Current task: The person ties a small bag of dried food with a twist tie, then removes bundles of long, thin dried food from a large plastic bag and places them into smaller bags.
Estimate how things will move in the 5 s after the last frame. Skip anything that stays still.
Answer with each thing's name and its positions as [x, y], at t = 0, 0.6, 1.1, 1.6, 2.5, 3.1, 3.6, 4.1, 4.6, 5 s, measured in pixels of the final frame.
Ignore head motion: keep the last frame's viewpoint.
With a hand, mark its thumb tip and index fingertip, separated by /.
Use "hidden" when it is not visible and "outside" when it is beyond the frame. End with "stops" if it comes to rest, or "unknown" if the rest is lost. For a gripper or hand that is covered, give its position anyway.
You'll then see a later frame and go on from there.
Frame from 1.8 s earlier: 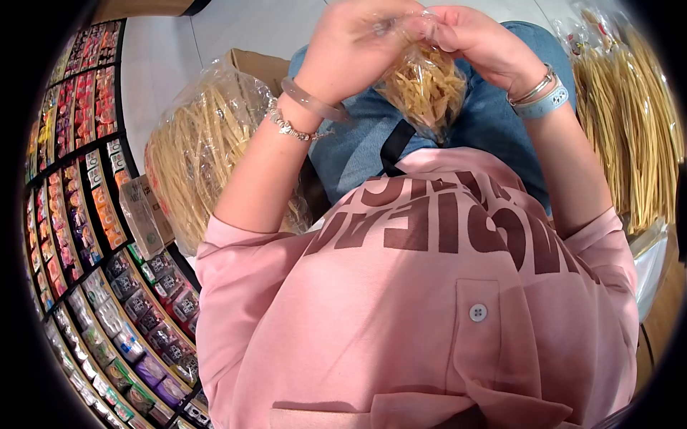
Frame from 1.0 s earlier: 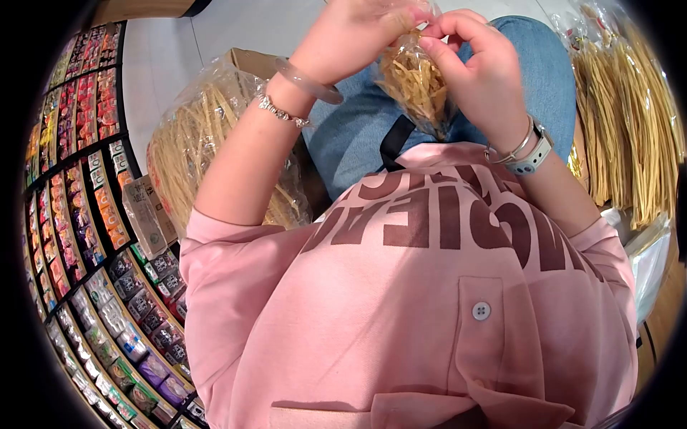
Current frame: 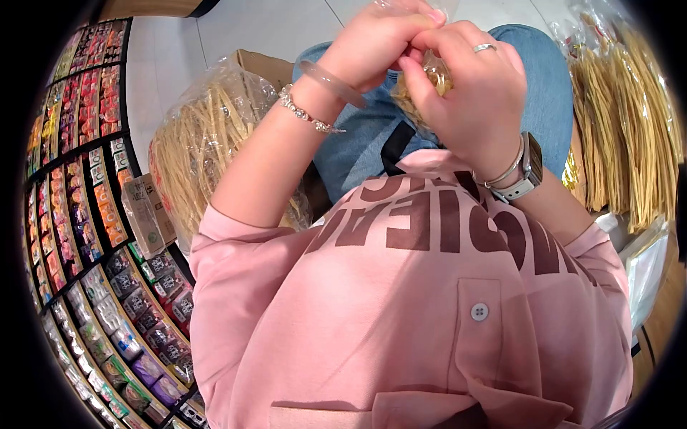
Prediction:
small clear bag filled with dried tofu sticks: [422, 84] [425, 106] [423, 109] [420, 108] [422, 84] [429, 95] [432, 94] [429, 97] [422, 95] outside
gold twist tie: hidden hidden hidden hidden [422, 46] [437, 53] [441, 51] [430, 3] outside hidden
left hand: [436, 19]/[439, 31] [433, 15]/[440, 28] [433, 25]/[438, 39] [434, 30]/[437, 33] [417, 19]/[423, 28] [435, 27]/[437, 30] [448, 22]/[451, 33] [449, 27]/[460, 31] [438, 14]/[451, 15] unknown
right hand: [416, 61]/[423, 50] [431, 47]/[445, 52] [431, 58]/[445, 66] [432, 61]/[443, 66] [448, 67]/[457, 66] [440, 65]/[447, 68] [459, 62]/[449, 52] [456, 60]/[453, 58] [462, 49]/[455, 40] unknown

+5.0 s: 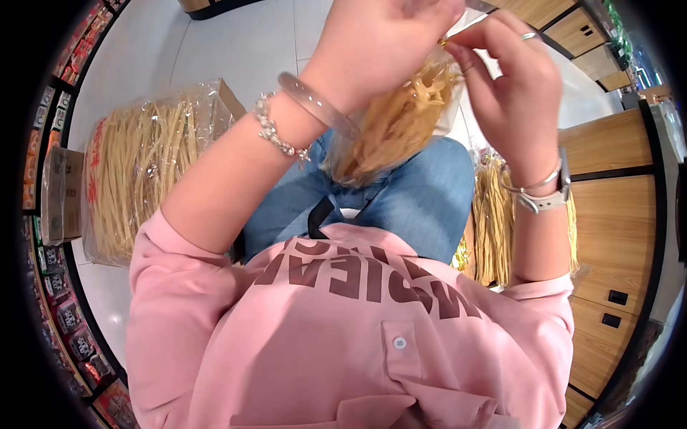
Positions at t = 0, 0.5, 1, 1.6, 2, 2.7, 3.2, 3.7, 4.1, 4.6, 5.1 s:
small clear bag filled with dried tofu sticks: [399, 120] [420, 154] [420, 222] [421, 221] [420, 221] [416, 218] [421, 218] stops
gold twist tie: [442, 42] [447, 199] [437, 275] [430, 265] [433, 269] [427, 265] [435, 260] [436, 271] [430, 268] [434, 267] [432, 260]
left hand: [451, 20]/[447, 26] [452, 190]/[447, 185] [417, 285]/[433, 288] [414, 280]/[431, 275] [414, 280]/[433, 282] [415, 280]/[428, 277] [421, 274]/[437, 271] [421, 281]/[435, 282] [419, 280]/[433, 278] [418, 278]/[436, 281] [416, 270]/[433, 270]
right hand: [455, 46]/[467, 46] [452, 185]/[455, 192] [444, 276]/[446, 285] [438, 269]/[444, 261] [439, 268]/[444, 278] [432, 270]/[436, 259] [443, 266]/[444, 257] [444, 273]/[438, 274] [437, 274]/[443, 265] [438, 273]/[437, 279] [445, 270]/[450, 255]

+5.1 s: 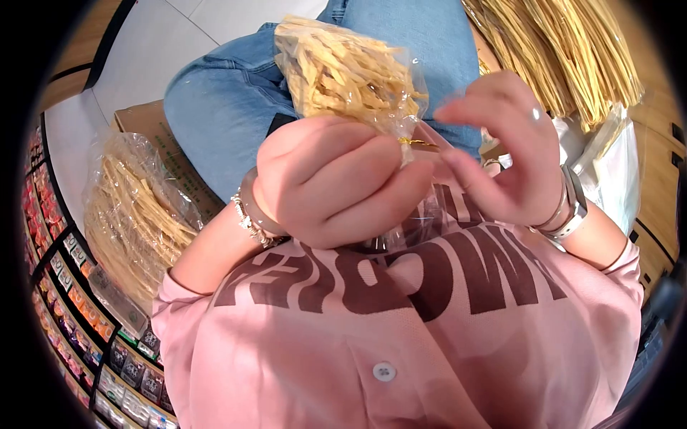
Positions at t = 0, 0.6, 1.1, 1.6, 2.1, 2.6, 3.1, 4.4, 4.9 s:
small clear bag filled with dried tofu sticks: [350, 77] hidden hidden [87, 37] hidden outside [654, 87] hidden hidden

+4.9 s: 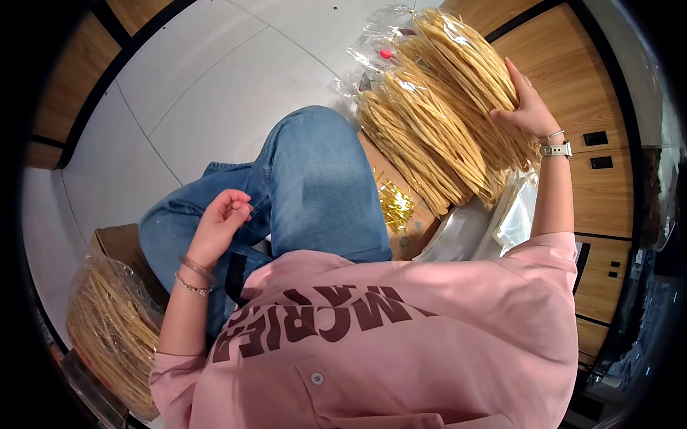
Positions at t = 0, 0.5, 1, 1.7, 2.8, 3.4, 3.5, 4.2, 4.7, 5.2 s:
small clear bag filled with dried tofu sticks: [470, 73] [471, 75] [448, 89] [443, 84] [453, 94] stops
small clear plastic bag: hidden hidden [542, 193] [542, 193] [532, 211] [567, 203] [601, 191] [135, 188] [160, 203] [169, 249]
left hand: [247, 209]/[249, 201] [246, 214]/[249, 207] [247, 216]/[250, 209] [249, 222]/[252, 214] [256, 229]/[261, 224] [256, 230]/[262, 227] [255, 233]/[260, 226] [170, 238]/[158, 224] [152, 241]/[161, 241] [152, 303]/[164, 309]
right hand: [496, 110]/[506, 59] [485, 111]/[505, 60] [462, 129]/[477, 76] [456, 128]/[478, 75] [547, 171]/[553, 168] [575, 204]/[578, 206] [609, 188]/[610, 185] [172, 136]/[180, 132] [174, 162]/[161, 150] [225, 182]/[235, 191]

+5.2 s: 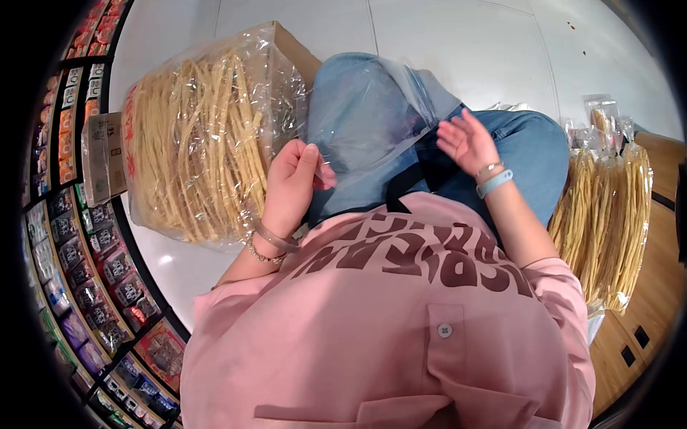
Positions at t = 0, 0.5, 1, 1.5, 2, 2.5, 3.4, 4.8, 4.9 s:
small clear plastic bag: [381, 113] [311, 159] [282, 177] [517, 58] [479, 105] [458, 102] [435, 120] [408, 187] [400, 186]
left hand: [311, 143]/[319, 161] [127, 240]/[157, 218] [101, 256]/[122, 232] [194, 34]/[171, 11] [481, 181]/[476, 150] [450, 161]/[446, 156] [433, 171]/[440, 149] [402, 202]/[401, 158] [400, 202]/[396, 159]
right hand: [464, 108]/[449, 118] [422, 110]/[439, 94] [420, 128]/[418, 115] [602, 124]/[591, 112] [493, 147]/[484, 153] [477, 141]/[467, 143] [468, 140]/[441, 146] [224, 119]/[195, 127] [230, 122]/[210, 126]

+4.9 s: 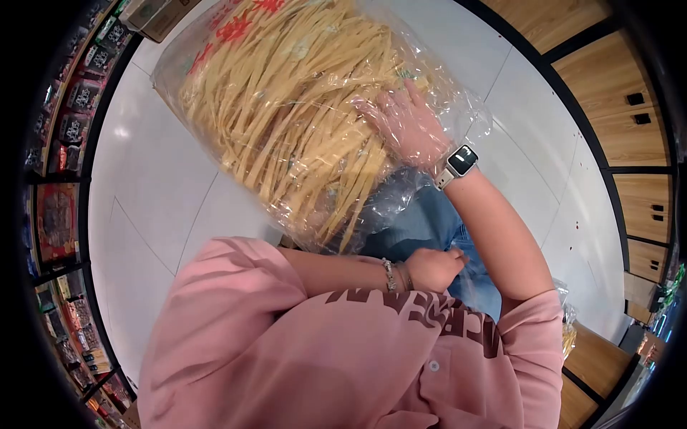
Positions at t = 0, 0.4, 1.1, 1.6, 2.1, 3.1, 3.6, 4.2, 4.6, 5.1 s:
small clear plastic bag: [468, 281] [470, 283] [470, 286] [476, 276] [516, 239] [542, 245] [568, 240] [508, 253] [484, 257] [471, 248]
handful of long dried tofu sticks: [354, 177] [369, 176] [374, 170] [437, 218] [570, 213] [628, 257] [604, 246] [508, 248] [485, 251] [467, 245]
left hand: [448, 287]/[463, 258] [443, 289]/[461, 260] [442, 286]/[460, 260] [446, 275]/[461, 251] [496, 246]/[506, 222] [547, 244]/[570, 220] [608, 220]/[608, 208] [524, 305]/[536, 297] [482, 322]/[515, 311] [464, 312]/[495, 291]
right hand: [387, 124]/[368, 105] [413, 150]/[392, 130] [427, 141]/[416, 134] [477, 215]/[476, 209] [590, 274]/[593, 262] [611, 244]/[611, 234] [639, 248]/[653, 218] [552, 264]/[540, 242] [424, 130]/[418, 98] [384, 143]/[349, 116]

